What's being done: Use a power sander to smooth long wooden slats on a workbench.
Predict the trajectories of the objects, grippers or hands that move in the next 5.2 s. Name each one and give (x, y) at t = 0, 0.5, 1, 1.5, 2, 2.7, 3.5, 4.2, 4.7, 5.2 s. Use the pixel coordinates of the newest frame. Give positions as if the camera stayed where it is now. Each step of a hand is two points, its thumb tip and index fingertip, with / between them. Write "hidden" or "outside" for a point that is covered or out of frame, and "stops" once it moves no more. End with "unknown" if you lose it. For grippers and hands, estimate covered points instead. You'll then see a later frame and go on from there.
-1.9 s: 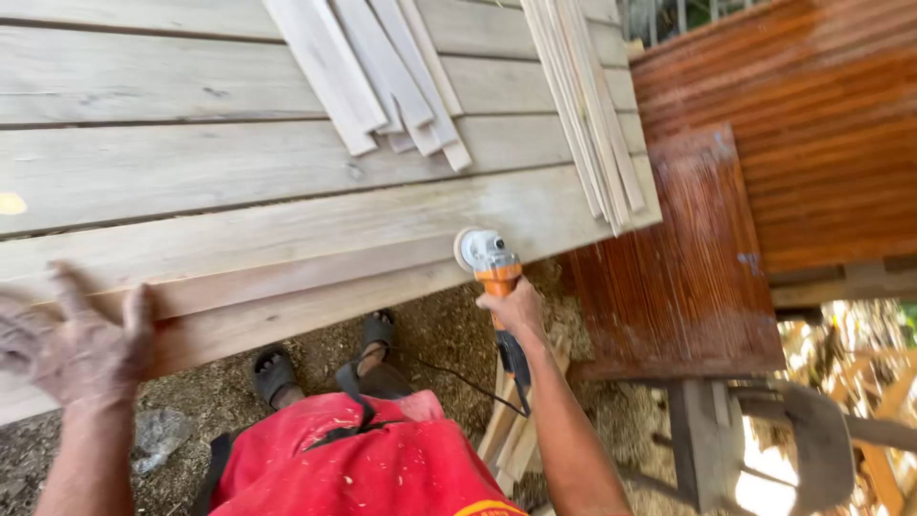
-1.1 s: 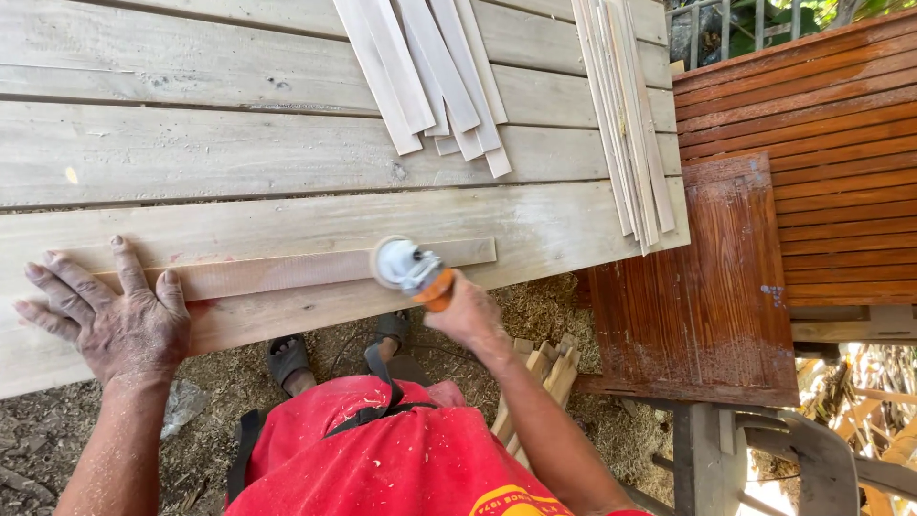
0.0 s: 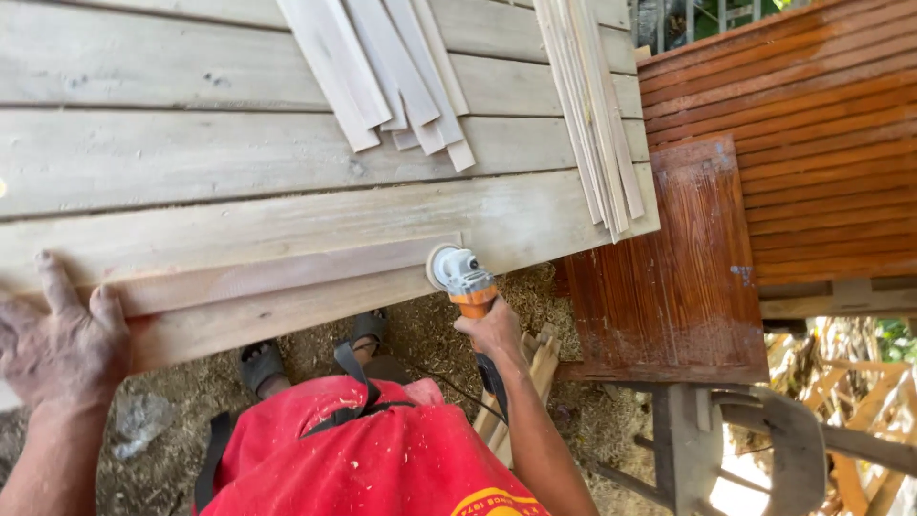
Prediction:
orange and silver disc sander: (471, 294) (354, 314) (413, 304) (481, 286) (306, 295) (170, 314) (491, 273) (510, 315) (412, 312) (394, 311)
long pinkish wooden slat: (258, 275) (240, 285) (228, 289) (219, 283) (229, 288) (231, 293) (239, 289) (233, 253) (281, 292) (279, 309)
left hand: (102, 285)/(38, 256) (104, 293)/(47, 258) (94, 295)/(31, 259) (42, 309)/outside (30, 324)/outside (5, 329)/outside (46, 326)/outside (278, 254)/(273, 252) (180, 322)/(151, 322) (203, 326)/(60, 306)
right hand: (461, 325)/(481, 307) (361, 352)/(371, 300) (411, 345)/(431, 301) (465, 319)/(487, 300) (314, 337)/(319, 282) (199, 357)/(195, 304) (479, 305)/(497, 288) (490, 335)/(492, 334) (417, 354)/(428, 316) (400, 358)/(410, 323)

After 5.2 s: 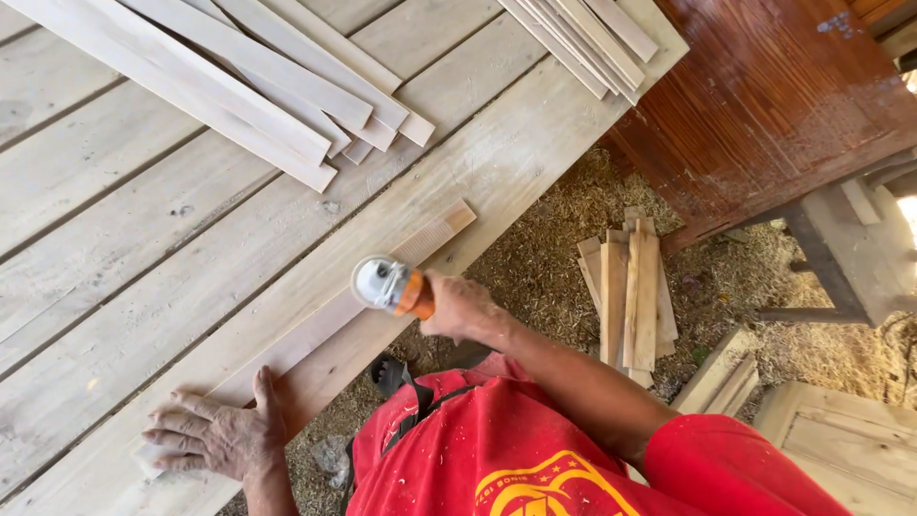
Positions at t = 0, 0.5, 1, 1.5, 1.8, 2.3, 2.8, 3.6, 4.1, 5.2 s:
orange and silver disc sander: (407, 292) (479, 240) (494, 247) (422, 310) (458, 262) (488, 233) (402, 284) (349, 310) (448, 237) (439, 274)
long pinkish wooden slat: (315, 333) (314, 336) (322, 331) (306, 339) (294, 335) (290, 327) (279, 323) (262, 334) (280, 327) (319, 319)
left hand: (257, 374)/(168, 398) (255, 379)/(162, 408) (254, 379)/(161, 410) (252, 376)/(162, 406) (245, 372)/(154, 400) (232, 365)/(148, 387) (217, 355)/(151, 365) (217, 360)/(143, 364) (232, 366)/(163, 364) (235, 373)/(183, 370)
right hand: (428, 330)/(428, 295) (485, 273)/(487, 245) (497, 280)/(505, 250) (442, 340)/(446, 298) (470, 300)/(470, 263) (494, 271)/(504, 243) (415, 316)/(419, 275) (375, 347)/(369, 301) (462, 273)/(462, 231) (456, 309)/(463, 265)

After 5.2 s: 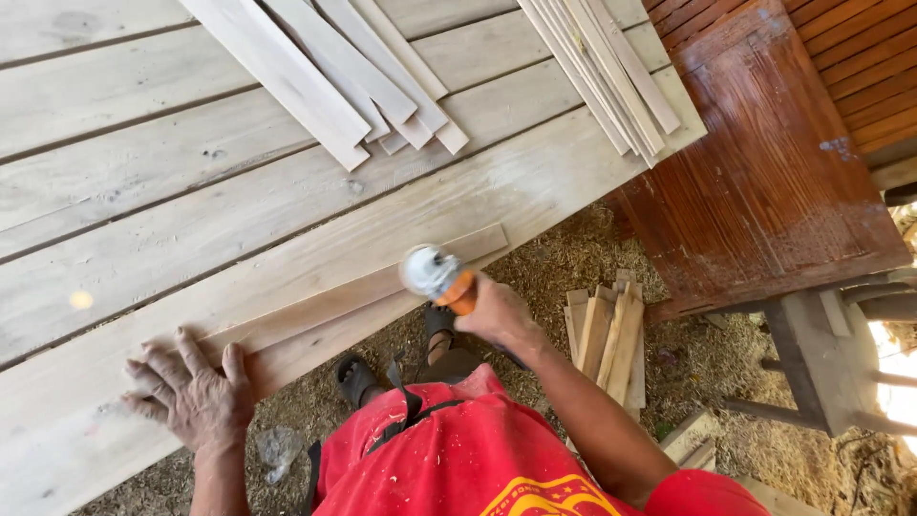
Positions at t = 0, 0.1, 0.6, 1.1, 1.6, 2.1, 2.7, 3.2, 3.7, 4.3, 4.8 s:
orange and silver disc sander: (453, 285) (407, 301) (446, 282) (489, 270) (527, 264) (449, 302) (470, 295) (502, 276) (541, 252) (432, 284) (400, 283)
long pinkish wooden slat: (322, 307) (323, 302) (322, 304) (323, 313) (329, 315) (324, 308) (324, 300) (321, 300) (327, 301) (304, 303) (302, 304)
left hand: (229, 345)/(173, 331) (227, 343)/(174, 328) (234, 344)/(173, 329) (222, 354)/(170, 343) (227, 358)/(167, 348) (225, 350)/(168, 344) (227, 339)/(173, 327) (222, 340)/(168, 331) (224, 349)/(168, 334) (229, 334)/(170, 316) (212, 336)/(165, 317)
right hand: (464, 322)/(478, 281) (425, 341)/(430, 296) (455, 322)/(461, 282) (495, 305)/(502, 272) (526, 302)/(538, 275) (457, 338)/(468, 300) (474, 333)/(485, 293) (507, 313)/(516, 280) (529, 289)/(542, 276) (438, 321)/(446, 279) (418, 325)/(422, 275)

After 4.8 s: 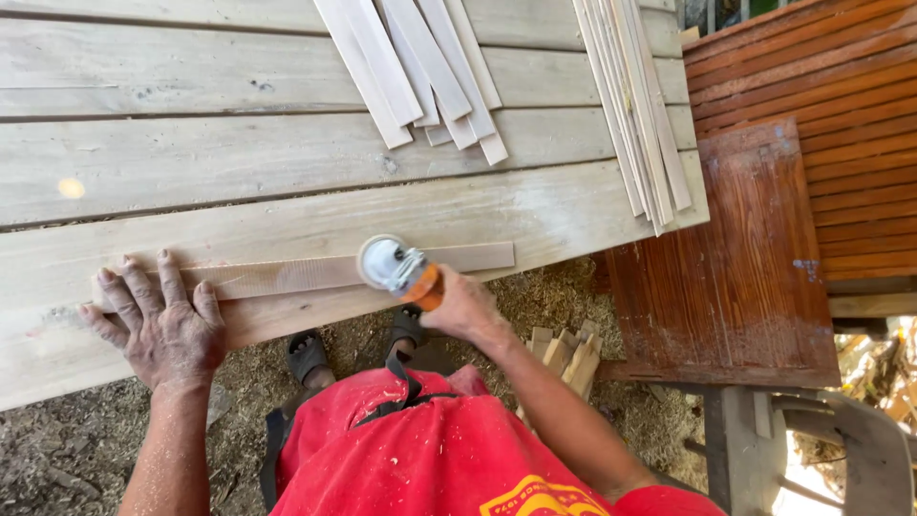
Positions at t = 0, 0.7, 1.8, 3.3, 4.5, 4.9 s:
orange and silver disc sander: (414, 278) (573, 301) (445, 293) (537, 242) (403, 287) (447, 267)
long pinkish wooden slat: (305, 275) (305, 285) (329, 286) (313, 272) (277, 290) (266, 293)
left hand: (202, 286)/(158, 253) (321, 300)/(288, 253) (247, 278)/(213, 257) (266, 298)/(170, 258) (249, 299)/(165, 263) (238, 303)/(156, 273)
right hand: (424, 323)/(436, 276) (551, 316)/(555, 310) (438, 339)/(452, 301) (527, 280)/(540, 253) (411, 326)/(421, 279) (451, 308)/(459, 263)

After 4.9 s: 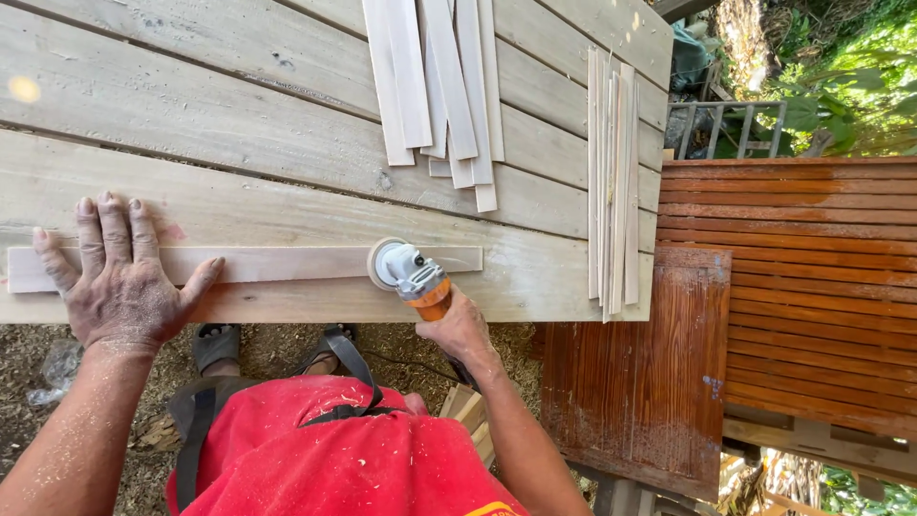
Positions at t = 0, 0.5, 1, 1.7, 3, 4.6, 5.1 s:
orange and silver disc sander: (426, 290) (452, 288) (475, 287) (510, 297) (453, 296) hidden hidden
long pinkish wooden slat: (246, 264) (252, 265) (268, 261) (268, 262) (268, 251) (422, 70) (422, 70)
long pale wooden slat: hidden hidden hidden hidden hidden (576, 181) (548, 196)
left hand: (217, 265)/(132, 208) (217, 264)/(131, 203) (223, 260)/(137, 203) (223, 264)/(134, 202) (230, 269)/(199, 222) (562, 322)/(567, 291) (491, 319)/(503, 298)
right hand: (420, 330)/(437, 289) (446, 326)/(460, 292) (468, 320)/(481, 292) (493, 327)/(508, 314) (447, 336)/(462, 300) unknown

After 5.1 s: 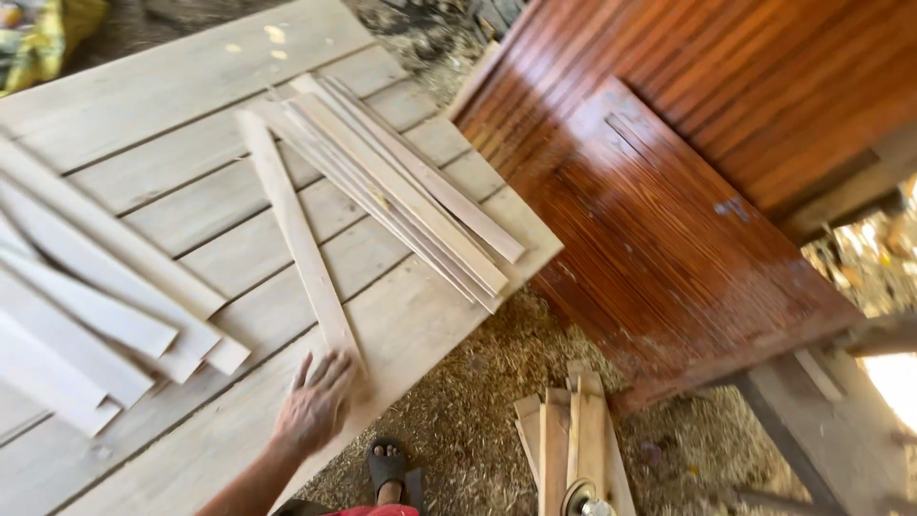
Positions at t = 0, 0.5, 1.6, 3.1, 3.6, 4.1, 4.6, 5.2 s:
orange and silver disc sander: hidden (515, 442) outside (301, 425) (348, 397) (281, 452) outside (313, 441)
long pale wooden slat: (302, 241) (191, 416) outside outside outside outside outside outside
left hand: (349, 397)/(354, 363) outside outside outside outside outside outside outside

